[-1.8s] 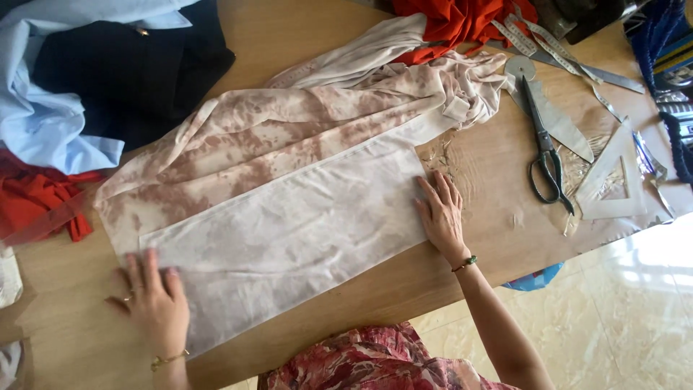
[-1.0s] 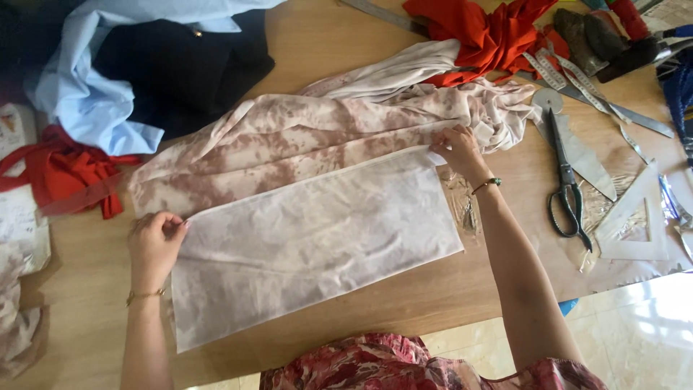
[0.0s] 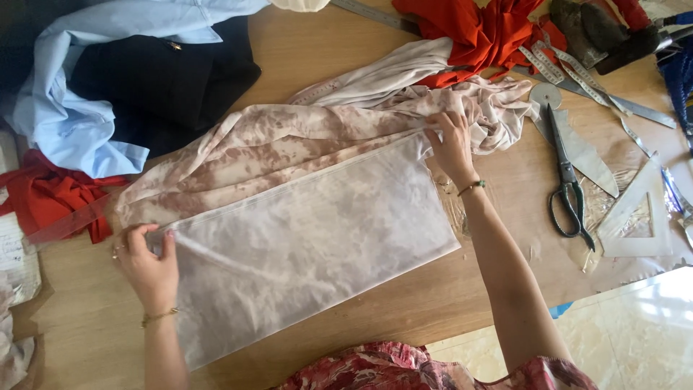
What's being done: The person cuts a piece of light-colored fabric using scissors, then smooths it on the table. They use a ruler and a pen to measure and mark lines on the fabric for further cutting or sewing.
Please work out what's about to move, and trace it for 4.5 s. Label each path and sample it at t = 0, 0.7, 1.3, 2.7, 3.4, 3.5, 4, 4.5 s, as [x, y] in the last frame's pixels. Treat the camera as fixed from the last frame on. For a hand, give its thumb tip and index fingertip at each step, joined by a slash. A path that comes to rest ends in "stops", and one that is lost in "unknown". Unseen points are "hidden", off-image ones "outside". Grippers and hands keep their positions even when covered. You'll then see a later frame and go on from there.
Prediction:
beige and brown tie-dye fabric: [303, 190] [303, 189] [297, 188] [311, 189] [314, 177] stops
left hand: [177, 233]/[163, 237] [246, 272]/[217, 250] [230, 254]/[193, 242] [202, 177]/[186, 159] [248, 261]/[218, 235] [273, 274]/[248, 246] [282, 279]/[254, 250] [280, 276]/[253, 249]
right hand: [423, 134]/[426, 126] [413, 174]/[424, 160] [392, 165]/[396, 146] [408, 107]/[408, 86] [451, 146]/[453, 134] [449, 130]/[452, 119] [455, 129]/[461, 120] [440, 164]/[444, 166]

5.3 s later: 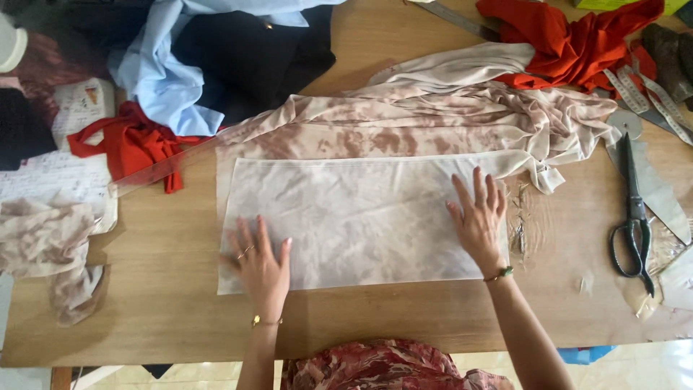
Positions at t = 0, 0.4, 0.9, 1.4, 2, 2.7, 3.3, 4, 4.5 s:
beige and brown tie-dye fabric: [379, 168] [372, 160] [364, 165] [365, 166] [372, 164] [344, 167] [363, 196] stops
left hand: [289, 238]/[259, 213] [328, 192]/[315, 159] [290, 205]/[263, 180] [241, 263]/[243, 262] [293, 210]/[295, 201] [202, 200]/[199, 184] [298, 275]/[268, 245] [268, 217]/[268, 215] [315, 242]/[303, 213]
right hand: [455, 198]/[464, 172] [401, 182]/[403, 155] [315, 181]/[307, 159] [262, 255]/[248, 245] [249, 278]/[250, 269] [411, 180]/[416, 158] [466, 210]/[480, 185] [474, 135]/[482, 114] [449, 189]/[454, 167]

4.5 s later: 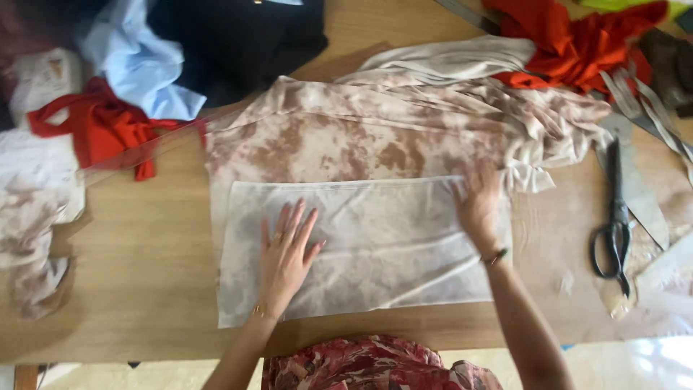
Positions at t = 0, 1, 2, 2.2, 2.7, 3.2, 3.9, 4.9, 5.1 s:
beige and brown tie-dye fabric: [368, 186] [350, 180] [361, 180] [360, 183] [360, 186] [355, 187] [367, 186] [377, 178] [377, 179]
left hand: [317, 239]/[305, 209] [353, 207]/[338, 176] [435, 188]/[430, 154] [434, 185]/[430, 151] [432, 183]/[428, 150] [427, 180]/[423, 152] [480, 222]/[485, 202] [318, 190]/[297, 163] [266, 182]/[249, 156]
right hand: [453, 187]/[461, 163] [524, 184]/[536, 165] [558, 141]/[580, 127] [572, 163]/[586, 148] [542, 175]/[552, 167] [523, 169]/[534, 170] [529, 171]/[536, 160] [474, 202]/[482, 173] [473, 203]/[481, 176]

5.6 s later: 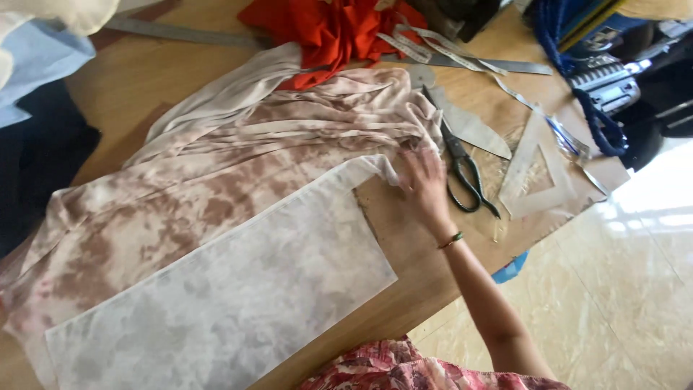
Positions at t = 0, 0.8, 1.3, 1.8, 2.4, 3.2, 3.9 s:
clear triangular set square: [537, 173] [538, 150] [425, 178] [330, 239] [346, 252] [356, 261] [350, 256]
blue pen: [564, 136] [564, 136] [564, 136] [564, 136] [564, 136] [564, 136] [546, 139]
right hand: [400, 180]/[407, 151] [505, 159]/[534, 157] [406, 237]/[408, 207] [300, 310]/[310, 268] [442, 240]/[447, 220] [542, 149]/[570, 136] [539, 150]/[553, 146]

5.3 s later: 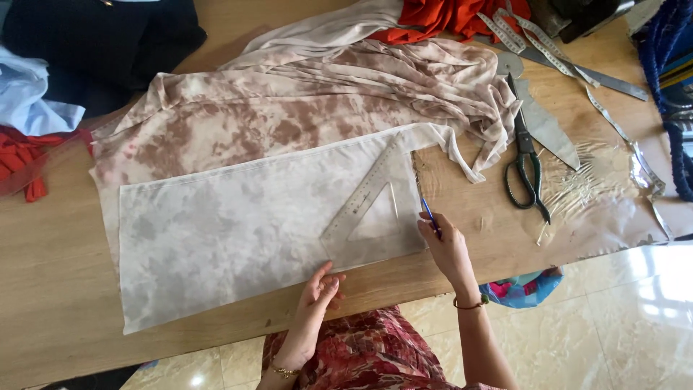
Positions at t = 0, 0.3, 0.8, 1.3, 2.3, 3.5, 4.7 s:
blue pen: [430, 217] [428, 215] [430, 212] [428, 214] [430, 223] [432, 220] [470, 196]
left hand: [336, 282]/[332, 265] [331, 277]/[333, 263] [325, 278]/[333, 264] [328, 275]/[330, 258] [331, 277]/[328, 260] [328, 277]/[330, 260] [359, 243]/[350, 220]
right hand: [422, 222]/[424, 215] [421, 222]/[420, 217] [422, 221]/[413, 217] [422, 223]/[413, 220] [423, 232]/[415, 231] [425, 230]/[416, 228] [458, 193]/[445, 191]

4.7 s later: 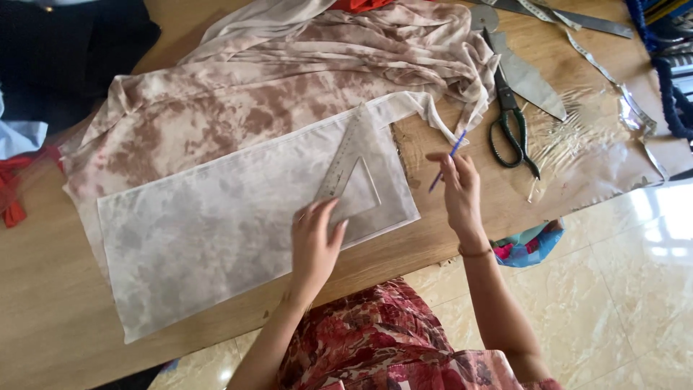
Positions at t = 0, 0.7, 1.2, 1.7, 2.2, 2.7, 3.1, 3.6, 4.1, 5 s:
clear triangular set square: [357, 186] [372, 180] [372, 184] [367, 180] [364, 180] [368, 172] [374, 174] [543, 119] [515, 122] [424, 134]
blue pen: [447, 160] [397, 121] [432, 195] [428, 185] [412, 114] [420, 193] [425, 185] [558, 163] [491, 182] [327, 226]
long translucent red ruler: [30, 173] [30, 173] [30, 173] [30, 173] [30, 173] [30, 173] [30, 173] [30, 173] [30, 173] [7, 168]
left hand: [348, 222]/[336, 200] [390, 177]/[371, 128] [391, 179]/[372, 126] [391, 191]/[369, 124] [392, 191]/[368, 125] [384, 224]/[351, 184] [381, 230]/[347, 186] [236, 257]/[194, 241] [110, 298]/[64, 296] outside
right hand: [443, 158]/[429, 158] [395, 121]/[391, 113] [430, 195]/[421, 187] [424, 180]/[421, 187] [408, 105]/[405, 112] [410, 180]/[399, 178] [405, 196]/[399, 197] [570, 139]/[562, 141] [456, 126]/[458, 118] [315, 224]/[321, 204]

